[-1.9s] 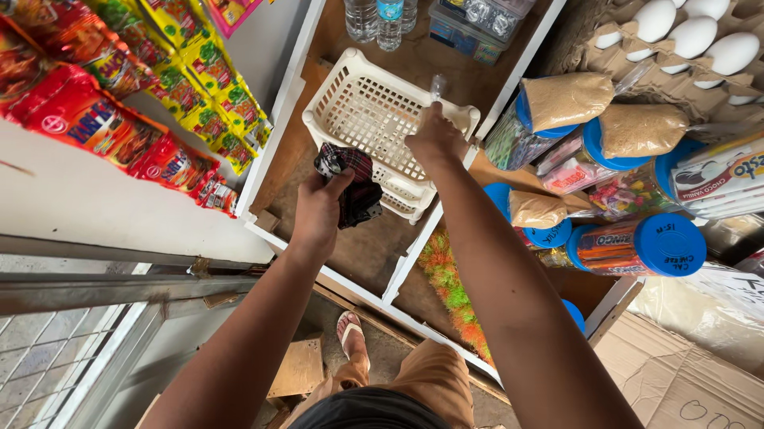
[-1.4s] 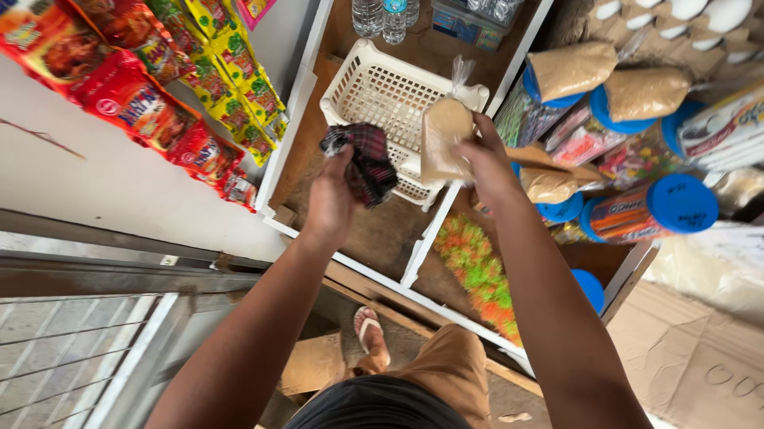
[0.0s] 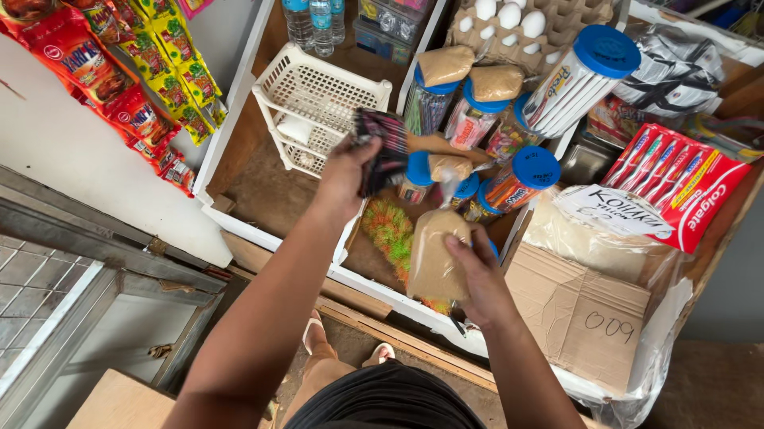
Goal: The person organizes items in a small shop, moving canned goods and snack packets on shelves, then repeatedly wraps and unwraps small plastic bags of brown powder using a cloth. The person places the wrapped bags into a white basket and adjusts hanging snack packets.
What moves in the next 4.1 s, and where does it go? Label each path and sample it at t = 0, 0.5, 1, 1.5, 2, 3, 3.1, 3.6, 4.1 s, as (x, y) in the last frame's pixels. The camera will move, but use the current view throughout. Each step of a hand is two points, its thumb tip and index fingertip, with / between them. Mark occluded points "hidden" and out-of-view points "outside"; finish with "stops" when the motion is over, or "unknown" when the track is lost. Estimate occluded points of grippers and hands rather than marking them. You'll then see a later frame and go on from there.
dark plaid cloth: (382, 149) (486, 213) (407, 200) (472, 174) (421, 204) (495, 227) (494, 214) (421, 182) (475, 196)
tied plastic bag of brown sugar: (438, 255) (493, 204) (500, 196) (469, 221) (471, 187) (481, 184) (483, 177) (451, 222) (469, 213)
left hand: (374, 138)/(381, 132) (491, 252)/(496, 218) (406, 192)/(411, 199) (467, 184)/(482, 146) (457, 192)/(468, 186) (524, 286)/(523, 212) (528, 253)/(527, 189) (439, 134)/(459, 152) (498, 216)/(496, 184)
right hand: (451, 237)/(449, 229) (526, 196)/(482, 179) (549, 173)/(514, 161) (506, 178)/(477, 169) (507, 172)/(496, 154) (540, 179)/(508, 144) (536, 185)/(506, 148) (499, 194)/(461, 178) (517, 186)/(478, 164)

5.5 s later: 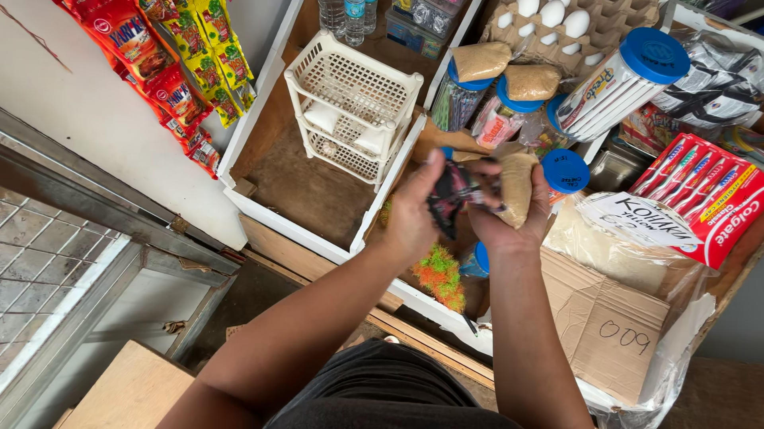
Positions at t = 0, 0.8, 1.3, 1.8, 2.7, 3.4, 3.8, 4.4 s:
dark plaid cloth: (451, 194) (417, 144) (324, 107) (359, 157) (386, 192) (464, 169) (446, 169) (408, 158)
tied plastic bag of brown sugar: (516, 186) (452, 148) (391, 123) (378, 88) (412, 142) (468, 158) (471, 170) (465, 149)
left hand: (432, 151)/(482, 169) (437, 196)/(467, 178) (326, 108)/(346, 119) (338, 112)/(378, 121) (382, 166)/(401, 174) (473, 173)/(480, 148) (463, 171)/(457, 173) (417, 145)/(414, 157)
right hand: (544, 165)/(520, 156) (480, 135)/(458, 130) (429, 120)/(405, 103) (390, 99)/(424, 92) (405, 155)/(433, 146) (474, 186)/(461, 173) (493, 178)/(479, 170) (480, 152)/(488, 157)

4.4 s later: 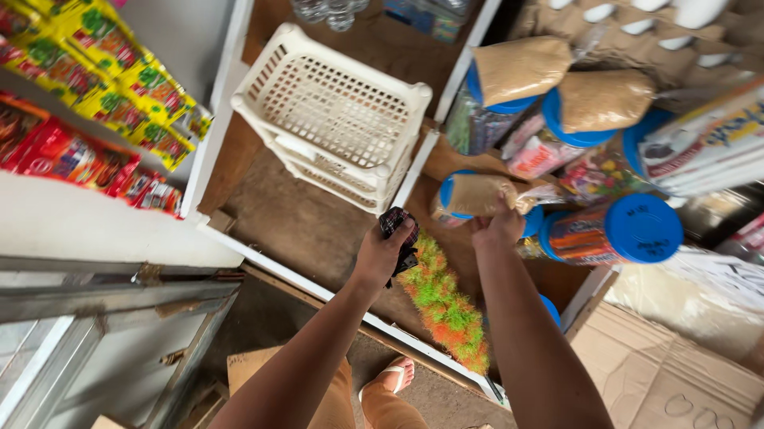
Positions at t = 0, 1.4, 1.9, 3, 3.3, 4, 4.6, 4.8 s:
dark plaid cloth: (399, 236) (417, 127) (444, 106) (394, 82) (329, 33) (289, 55) (326, 32) (315, 17)
left hand: (410, 221)/(409, 230) (414, 126)/(420, 120) (453, 117)/(457, 107) (385, 92)/(396, 66) (313, 48)/(319, 42) (279, 86)/(287, 48) (318, 42)/(323, 40) (318, 24)/(313, 29)
right hand: (499, 194)/(510, 196) (421, 136)/(444, 115) (421, 131)/(444, 116) (425, 136)/(449, 106) (425, 136)/(448, 105) (426, 122)/(454, 103) stops

